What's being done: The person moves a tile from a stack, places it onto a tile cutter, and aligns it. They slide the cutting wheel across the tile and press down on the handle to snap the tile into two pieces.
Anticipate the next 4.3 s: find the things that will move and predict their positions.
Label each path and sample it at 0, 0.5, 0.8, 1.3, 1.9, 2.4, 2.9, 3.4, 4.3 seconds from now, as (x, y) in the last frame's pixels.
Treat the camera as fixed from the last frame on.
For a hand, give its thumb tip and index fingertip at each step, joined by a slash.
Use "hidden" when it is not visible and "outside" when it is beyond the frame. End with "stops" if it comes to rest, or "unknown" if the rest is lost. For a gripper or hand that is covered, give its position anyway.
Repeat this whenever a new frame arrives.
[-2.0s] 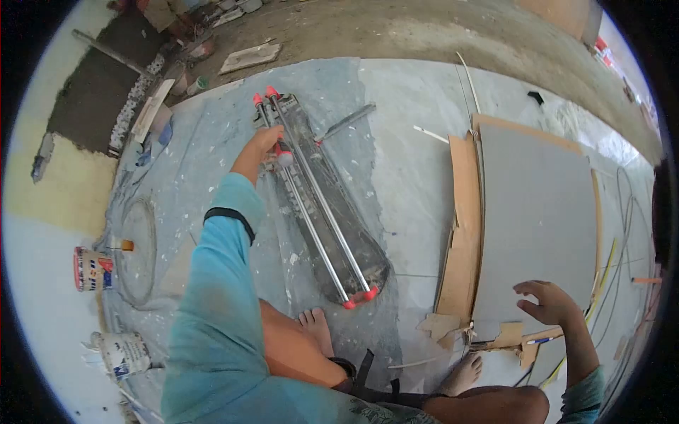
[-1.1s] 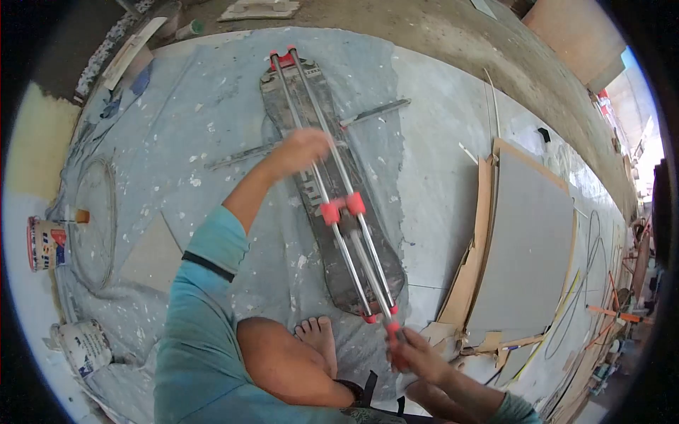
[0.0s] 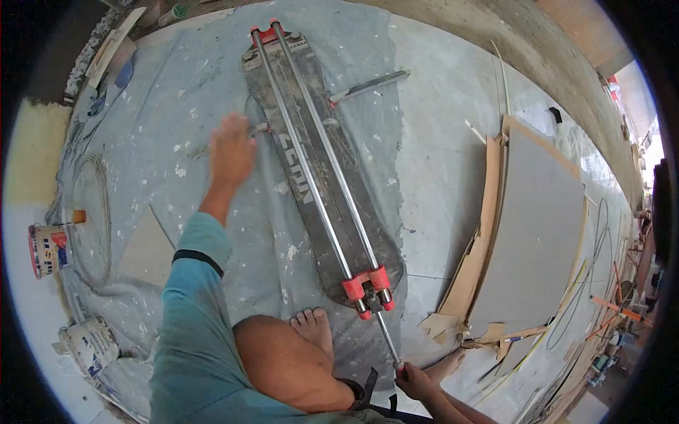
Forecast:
tile cutter's red sliding carriage with lever handle: (369, 290) (374, 292) (375, 293) (373, 296) (369, 290) (365, 288) (368, 285) (361, 265) (284, 125)
left hand: (253, 138)/(242, 115) (332, 136)/(340, 110) (249, 82)/(232, 76) (263, 70)/(254, 55) (287, 96)/(291, 101) (342, 229)/(340, 230) (322, 146)/(319, 148) (272, 119)/(258, 120) (235, 122)/(237, 125)
right hand: (397, 378)/(404, 372) (396, 376)/(403, 371) (395, 377)/(403, 371) (392, 371)/(400, 367) (393, 371)/(402, 372) (394, 371)/(403, 373) (394, 371)/(401, 373) (394, 374)/(395, 376) (334, 203)/(333, 226)

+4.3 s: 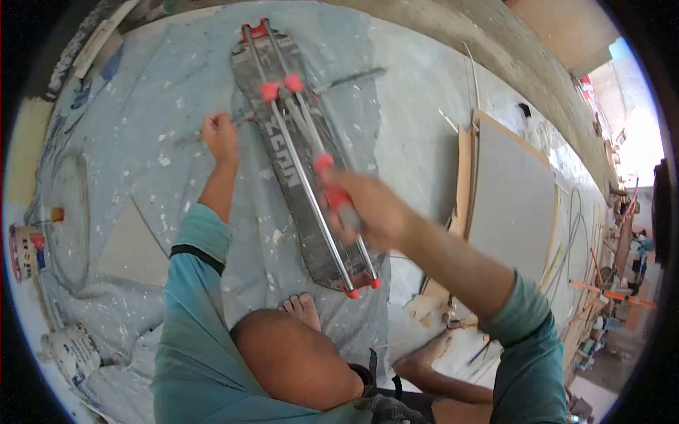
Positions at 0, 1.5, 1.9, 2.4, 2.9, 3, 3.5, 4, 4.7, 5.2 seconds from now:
tile cutter's red sliding carriage with lever handle: (286, 98) (355, 269) stops
left hand: (225, 108)/(226, 111) (315, 142)/(308, 114) (318, 146)/(314, 112) (345, 178)/(352, 152) (344, 199)/(355, 176) (338, 197)/(351, 175) (342, 215)/(360, 191) (336, 205)/(357, 180) (363, 187)/(370, 172) (349, 205)/(342, 182)
right hand: (330, 167)/(327, 191) (387, 366)/(394, 359) stops

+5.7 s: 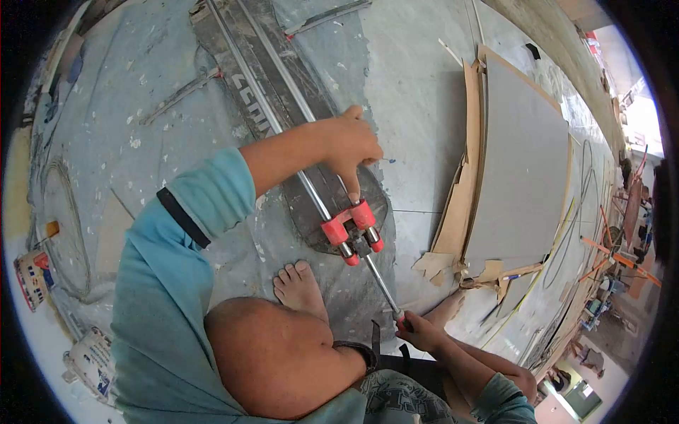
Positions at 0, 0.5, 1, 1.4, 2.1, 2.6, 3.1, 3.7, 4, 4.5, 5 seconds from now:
large gray square tile: (521, 162) (521, 162) (521, 162) (521, 162) (509, 165) (513, 170) (517, 168) (514, 165) (513, 166) (512, 164) (506, 161)
left hand: (348, 197)/(356, 161) (353, 119)/(354, 115) (368, 140)/(347, 138) (410, 189)/(399, 176) (496, 206)/(486, 187) (480, 205)/(462, 195) (484, 203)/(473, 199) (478, 198)/(469, 197) (479, 194)/(470, 196) (475, 186)/(466, 192) (471, 178)/(459, 184)
right hand: (396, 332)/(403, 324) (397, 332)/(404, 325) (454, 312)/(453, 295) (539, 279)/(541, 270) (544, 227)/(550, 231) (551, 227)/(557, 232) (551, 230)/(555, 237) (550, 230)/(552, 239) (549, 231)/(551, 239) (547, 233)/(547, 242) (546, 237)/(546, 245)

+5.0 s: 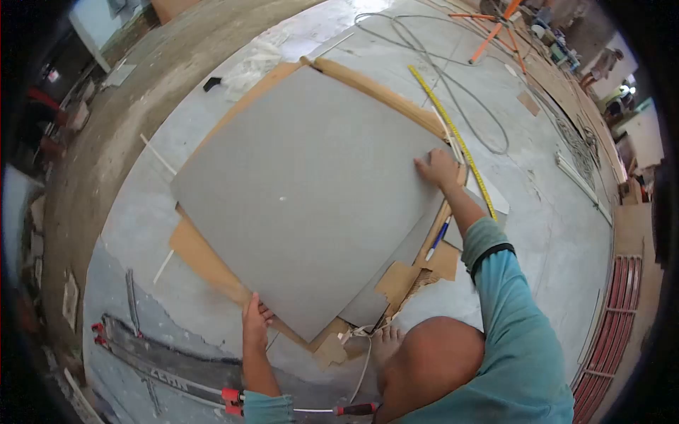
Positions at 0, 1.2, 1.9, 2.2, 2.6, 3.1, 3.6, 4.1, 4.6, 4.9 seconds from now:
large gray square tile: (290, 196) (297, 194) (262, 218) (206, 235) (173, 252) (179, 243) (174, 259) (177, 266) (173, 276) (175, 282)
left hand: (255, 290)/(264, 296) (235, 286)/(252, 284) (232, 312)/(242, 324) (206, 334)/(213, 334) (181, 352)/(190, 348) (193, 352)/(205, 349) (241, 346)/(249, 331) (233, 349)/(238, 336) (222, 355)/(226, 343) (222, 360)/(228, 347)
right hand: (416, 156)/(433, 154) (420, 134)/(426, 135) (380, 122)/(385, 124) (277, 88)/(290, 91) (187, 94)/(208, 88) (179, 94)/(202, 84) (179, 114)/(201, 107) (190, 133)/(211, 127) (185, 152)/(203, 146) (182, 163)/(198, 156)

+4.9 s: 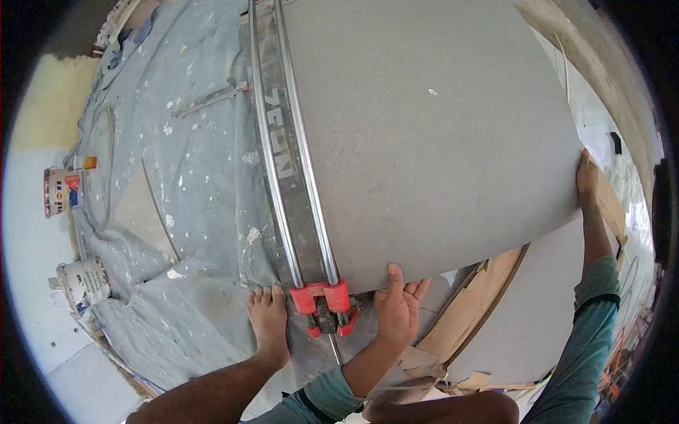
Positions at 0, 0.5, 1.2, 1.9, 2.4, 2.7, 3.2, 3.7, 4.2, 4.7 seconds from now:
large gray square tile: (430, 111) (422, 117) (421, 118) (398, 114) (384, 124) (380, 126) (354, 127) (333, 128) (324, 126) (316, 128)
left hand: (390, 266)/(400, 254) (383, 273)/(395, 259) (373, 267)/(394, 252) (164, 249)/(175, 258) (260, 172)/(264, 191) (257, 172)/(260, 191) (240, 181)/(244, 197) (229, 187)/(235, 204) (223, 189)/(231, 203) (217, 188)/(225, 203)
right hand: (584, 146)/(579, 153) (582, 138)/(577, 149) (576, 138)/(574, 146) (572, 165)/(564, 175) (560, 190)/(550, 203) (559, 190)/(549, 206) (549, 182)/(539, 200) (542, 166)/(535, 188) (533, 154)/(529, 173) (523, 158)/(525, 172)

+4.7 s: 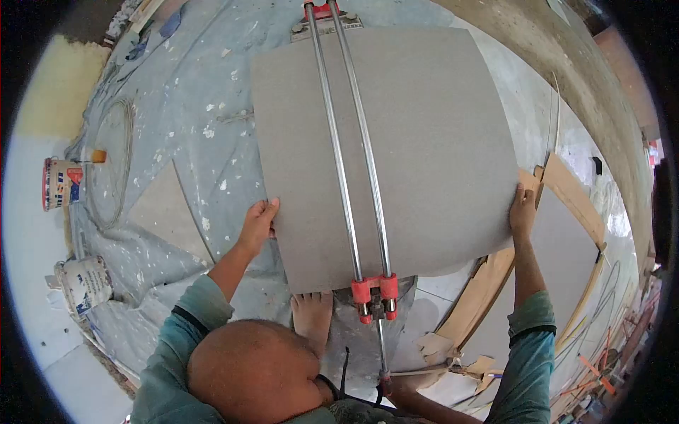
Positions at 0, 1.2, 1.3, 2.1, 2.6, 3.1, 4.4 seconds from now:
large gray square tile: (371, 152) (367, 151) (367, 155) (363, 204) (362, 212) (362, 214) (363, 143)
left hand: (276, 195)/(279, 209) (271, 189)/(275, 198) (270, 188)/(277, 195) (269, 193)/(266, 198) (265, 194)/(261, 198) (259, 195)/(261, 200) (270, 168)/(274, 176)
right hand: (520, 182)/(520, 192) (516, 179)/(517, 190) (516, 181)/(519, 190) (418, 271)/(429, 265) (421, 277)/(432, 270) (417, 274)/(431, 268) (425, 257)/(423, 253)

